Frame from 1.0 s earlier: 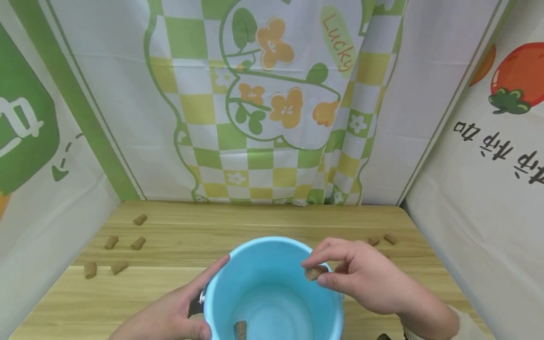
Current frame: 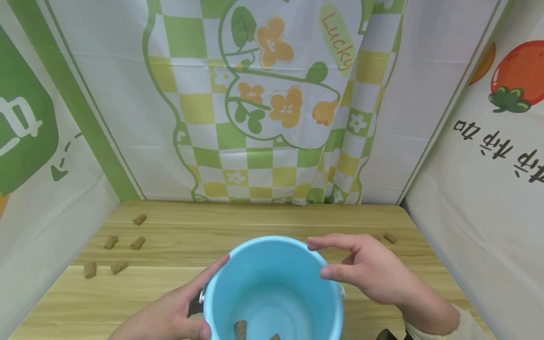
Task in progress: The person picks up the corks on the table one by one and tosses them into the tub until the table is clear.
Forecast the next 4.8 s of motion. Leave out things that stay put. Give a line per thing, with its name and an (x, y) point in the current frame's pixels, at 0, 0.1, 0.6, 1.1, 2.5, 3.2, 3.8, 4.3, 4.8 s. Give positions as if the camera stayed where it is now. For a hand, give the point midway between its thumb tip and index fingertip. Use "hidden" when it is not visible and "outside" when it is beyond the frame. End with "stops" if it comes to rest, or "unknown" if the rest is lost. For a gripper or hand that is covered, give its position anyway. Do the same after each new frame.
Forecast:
right hand: (305, 256) (308, 251) (323, 234) (339, 223) (373, 218) (382, 227) (383, 240) (381, 246) (376, 248)

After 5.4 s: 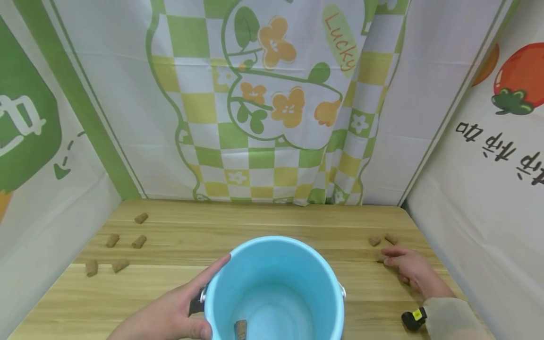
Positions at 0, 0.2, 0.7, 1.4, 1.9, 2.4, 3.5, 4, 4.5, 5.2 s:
small brown cork: (382, 257) (381, 257) (380, 256) (384, 253) (389, 249) (389, 248) (373, 232) (362, 232) (349, 242) (332, 258)
right hand: (373, 253) (372, 253) (371, 253) (374, 249) (381, 245) (382, 243) (366, 228) (355, 230) (341, 237) (323, 253)

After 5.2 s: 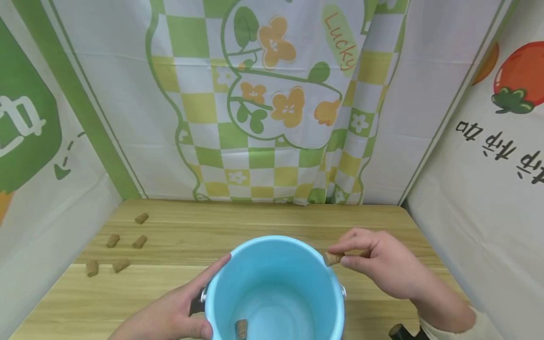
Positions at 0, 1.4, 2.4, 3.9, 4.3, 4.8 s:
small brown cork: (332, 258) (278, 299) stops
right hand: (323, 253) (306, 265) (324, 241) (385, 214) (394, 221) (397, 235)

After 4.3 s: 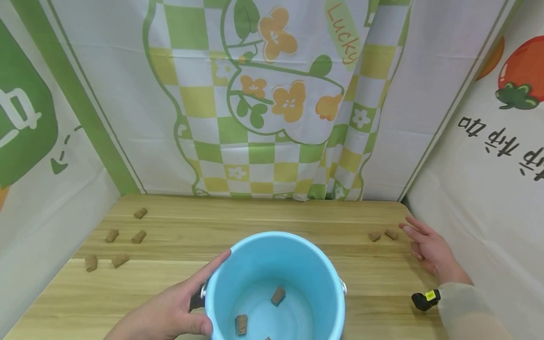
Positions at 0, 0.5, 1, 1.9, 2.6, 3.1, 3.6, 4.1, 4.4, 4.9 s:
small brown cork: (392, 234) (392, 234) (392, 234) (392, 235) (391, 235) (391, 236) (394, 236) (407, 233) (411, 233) (414, 225)
right hand: (394, 218) (397, 232) (391, 231) (386, 233) (386, 232) (383, 232) (386, 232) (400, 230) (405, 230) (409, 223)

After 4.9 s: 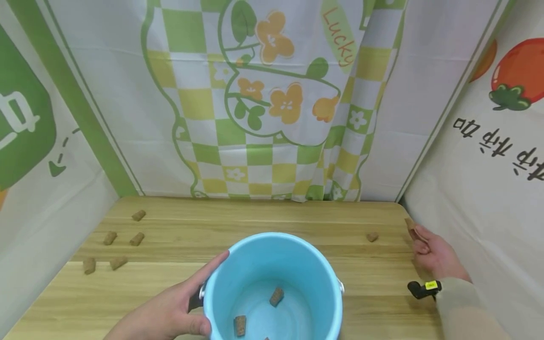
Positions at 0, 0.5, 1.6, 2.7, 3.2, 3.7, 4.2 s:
small brown cork: (411, 225) (400, 209) (359, 202) (327, 241) (320, 253) (275, 310) (275, 310)
right hand: (406, 223) (394, 207) (357, 200) (324, 236) (318, 248) (315, 252) (321, 242)

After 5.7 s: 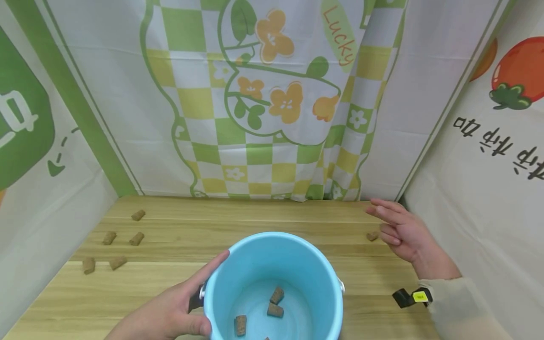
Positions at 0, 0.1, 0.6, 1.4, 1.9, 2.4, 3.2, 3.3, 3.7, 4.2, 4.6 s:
right hand: (365, 204) (367, 205) (374, 215) (380, 232) (375, 230) (365, 227) (358, 227) stops

